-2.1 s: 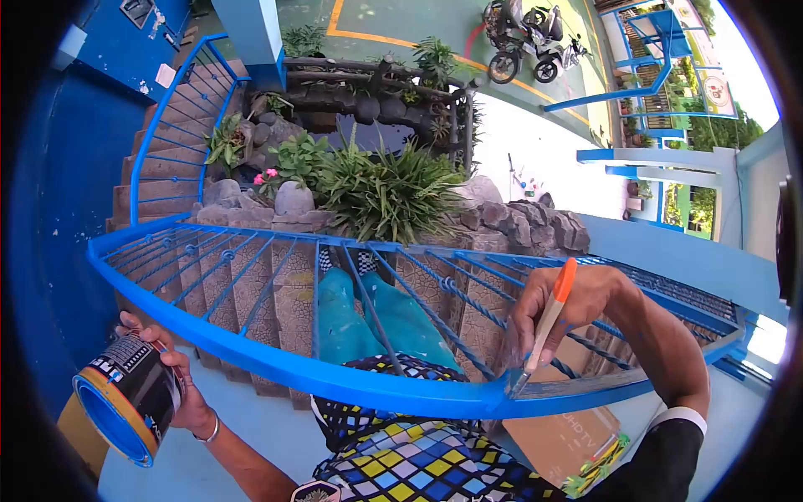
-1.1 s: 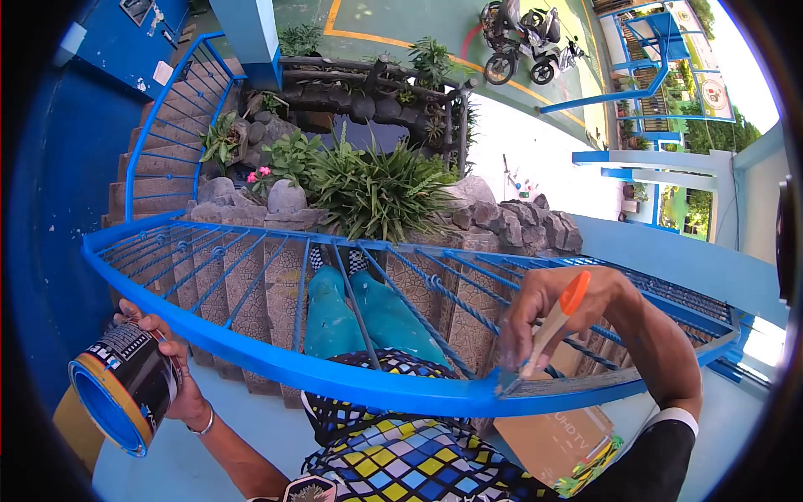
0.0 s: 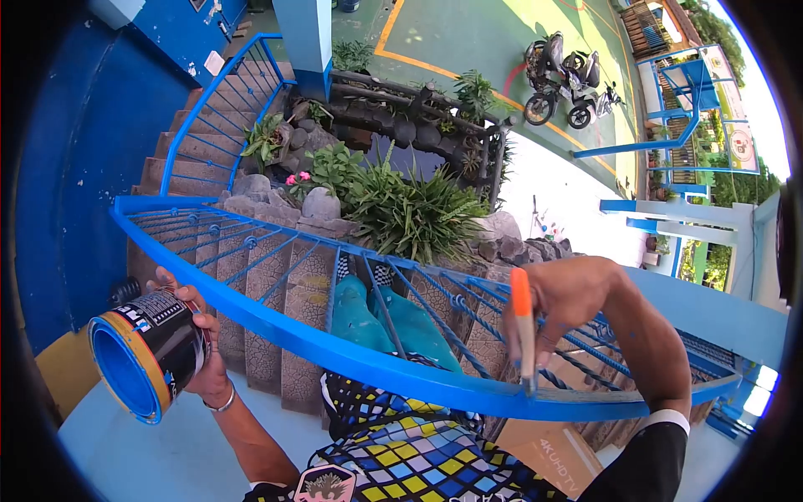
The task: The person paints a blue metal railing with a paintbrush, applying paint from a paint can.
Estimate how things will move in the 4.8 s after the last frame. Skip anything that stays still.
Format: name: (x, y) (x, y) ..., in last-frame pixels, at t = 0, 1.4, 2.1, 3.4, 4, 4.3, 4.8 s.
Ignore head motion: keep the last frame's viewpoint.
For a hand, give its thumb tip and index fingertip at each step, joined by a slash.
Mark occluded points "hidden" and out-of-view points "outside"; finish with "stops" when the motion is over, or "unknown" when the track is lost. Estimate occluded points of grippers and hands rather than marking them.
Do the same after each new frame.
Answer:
paintbrush with orange-tipped wooden handle: (526, 334) (302, 431) hidden hidden hidden (683, 343) (609, 349)
open can of blue paint: (148, 354) (232, 491) outside (591, 498) outside outside outside
left hand: (140, 343)/(148, 280) (222, 492)/(204, 461) outside/(291, 500) outside/(591, 496) outside/(660, 438) outside/(539, 466) outside/(494, 449)
right hand: (541, 372)/(515, 359) (313, 430)/(296, 432) unknown

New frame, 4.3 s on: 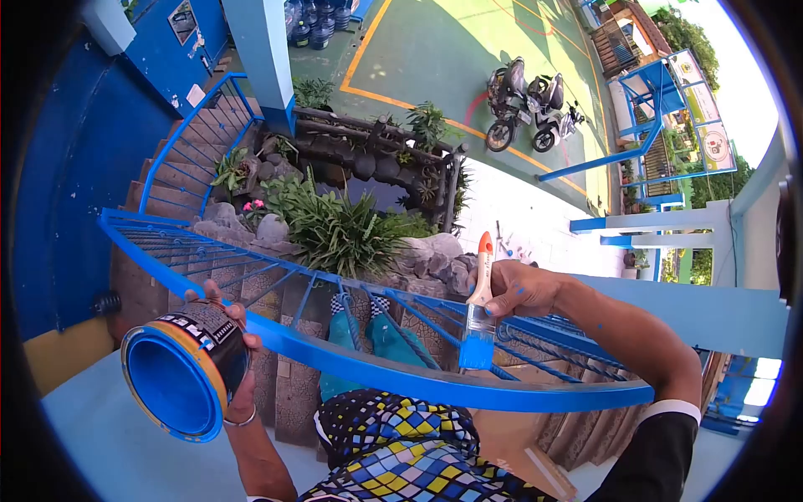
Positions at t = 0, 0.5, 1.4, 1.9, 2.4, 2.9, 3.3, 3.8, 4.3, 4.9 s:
paintbrush with orange-tipped wooden handle: (481, 301) (368, 298) (397, 307) (295, 269) (325, 265) (392, 295) (261, 266) (295, 278) (481, 322) (550, 283)
open can of blue paint: (186, 371) (185, 359) (185, 352) (173, 361) (171, 360) (170, 359) (170, 364) (166, 370) (162, 368) (162, 356)
left hand: (170, 344)/(186, 290) (175, 349)/(187, 288) (173, 348)/(184, 285) (164, 352)/(172, 300) (161, 353)/(168, 300) (161, 351)/(168, 298) (159, 355)/(166, 304) (158, 362)/(162, 315) (159, 364)/(162, 310) (152, 350)/(160, 297)
right hand: (486, 311)/(466, 291) (372, 321)/(356, 305) (412, 334)/(387, 323) (289, 289)/(288, 275) (316, 287)/(316, 270) (398, 326)/(388, 312) (259, 287)/(253, 273) (292, 302)/(290, 290) (480, 349)/(471, 338) (556, 307)/(542, 290)

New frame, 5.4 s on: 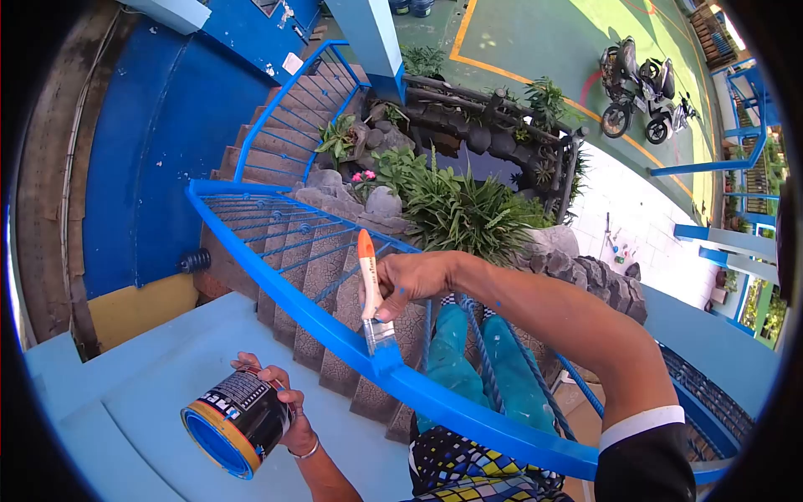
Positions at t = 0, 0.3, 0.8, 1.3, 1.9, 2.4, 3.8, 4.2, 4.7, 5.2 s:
paintbrush with orange-tipped wooden handle: (373, 301) (312, 265) (334, 280) (420, 298) (665, 434) hidden hidden hidden hidden hidden
open can of blue paint: (238, 422) (240, 422) (240, 426) (237, 423) (243, 452) (306, 470) (488, 459) (532, 490) (630, 496) hidden
left hand: (228, 410)/(231, 362) (232, 415)/(236, 369) (233, 419)/(236, 372) (232, 412)/(234, 359) (235, 445)/(244, 380) (299, 468)/(328, 376) (507, 431)/(577, 329) (565, 472)/(631, 350) (660, 488)/(697, 370) unknown
right hand: (380, 326)/(361, 311) (310, 286)/(302, 274) (331, 302)/(325, 288) (421, 333)/(409, 308) (651, 464)/(645, 452) unknown

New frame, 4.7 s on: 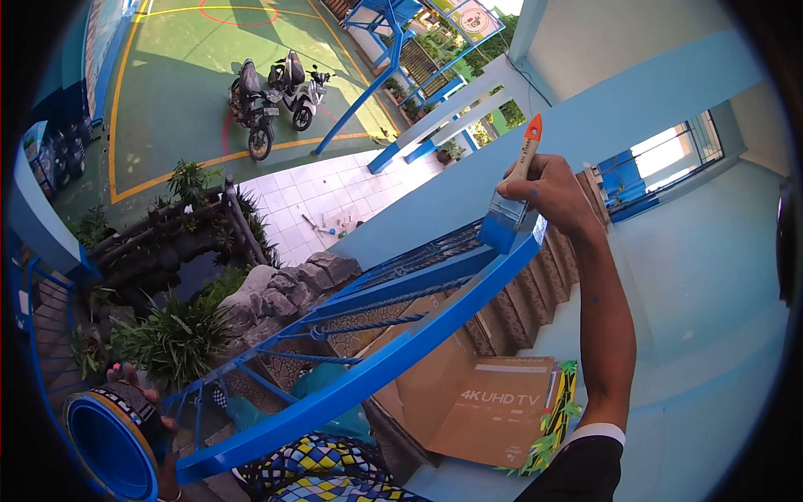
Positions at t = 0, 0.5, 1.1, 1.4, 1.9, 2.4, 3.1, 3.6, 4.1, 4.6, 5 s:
paintbrush with orange-tipped wooden handle: (516, 183) (542, 186) (554, 212) (547, 204) (548, 164) (657, 117) (615, 153) (594, 109) (571, 121) (530, 151) (525, 159)
open can of blue paint: (118, 442) (230, 439) (426, 425) (415, 384) (369, 321) (443, 247) (460, 234) (438, 210) (410, 183) (359, 161) (333, 179)
left hand: (101, 428)/(109, 365) (235, 441)/(211, 344) (428, 425)/(356, 325) (402, 374)/(335, 279) (336, 289)/(311, 215) (425, 251)/(409, 210) (402, 265)/(430, 215) (378, 218)/(407, 178) (385, 162)/(394, 154) (352, 141)/(349, 130) (325, 157)/(324, 146)
right hand: (503, 193)/(511, 186) (542, 206)/(536, 192) (561, 223)/(551, 208) (555, 214)/(546, 206) (551, 182)/(540, 165) (657, 144)/(654, 109) (620, 178)/(607, 150) (592, 113)/(578, 102) (577, 104)/(560, 102) (530, 156)/(527, 150) (524, 165)/(523, 162)

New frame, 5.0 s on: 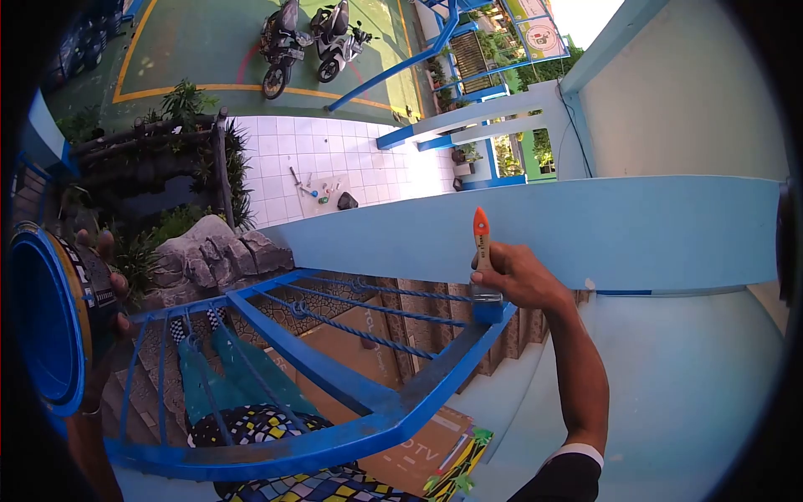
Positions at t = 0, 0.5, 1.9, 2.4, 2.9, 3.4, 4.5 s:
paintbrush with orange-tipped wooden handle: (484, 266) (478, 275) (472, 276) (483, 259) (476, 266) (500, 251) (481, 294)
open can of blue paint: (60, 316) (56, 326) (63, 341) (61, 341) (56, 338) (47, 338) (45, 338)
left hand: (45, 294)/(83, 230) (44, 302)/(75, 247) (41, 320)/(64, 260) (42, 319)/(65, 260) unknown
right hand: (474, 277)/(480, 266) (477, 283)/(480, 274) (477, 289)/(477, 282) (479, 274)/(483, 262) (466, 273)/(468, 266) (495, 261)/(502, 250) (478, 318)/(474, 302)

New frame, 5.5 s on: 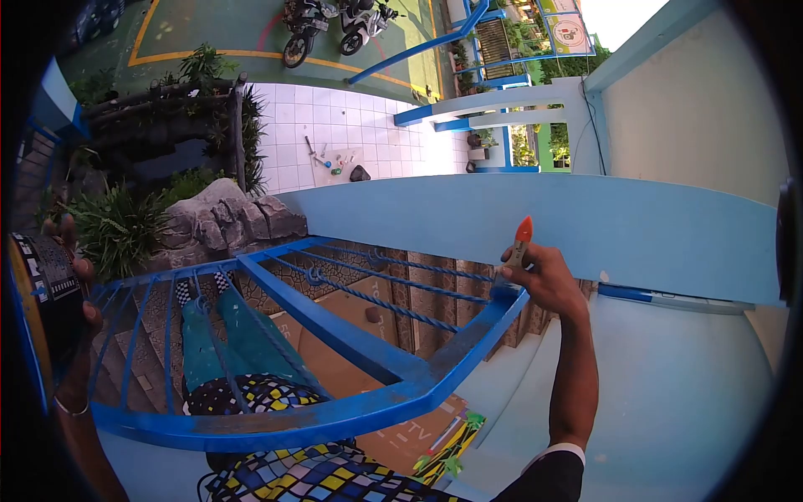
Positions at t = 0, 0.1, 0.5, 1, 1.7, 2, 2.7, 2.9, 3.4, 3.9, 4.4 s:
paintbrush with orange-tipped wooden handle: (514, 260) (496, 270) (521, 230) (539, 223) (510, 275) (525, 242) (536, 244) (524, 271) (528, 285) (552, 258) (519, 292)
open can of blue paint: (44, 314) (45, 312) (50, 311) (49, 327) (47, 345) (49, 355) (44, 309) (44, 297) (54, 287) (55, 288) (52, 295)
right hand: (505, 272)/(510, 264) (487, 285)/(492, 277) (520, 217)/(518, 214) (537, 210)/(539, 205) (500, 280)/(506, 279) (519, 252)/(531, 240) (521, 255)/(530, 248) (519, 286)/(520, 272) (520, 299)/(523, 280) (544, 271)/(546, 260) (514, 314)/(508, 287)

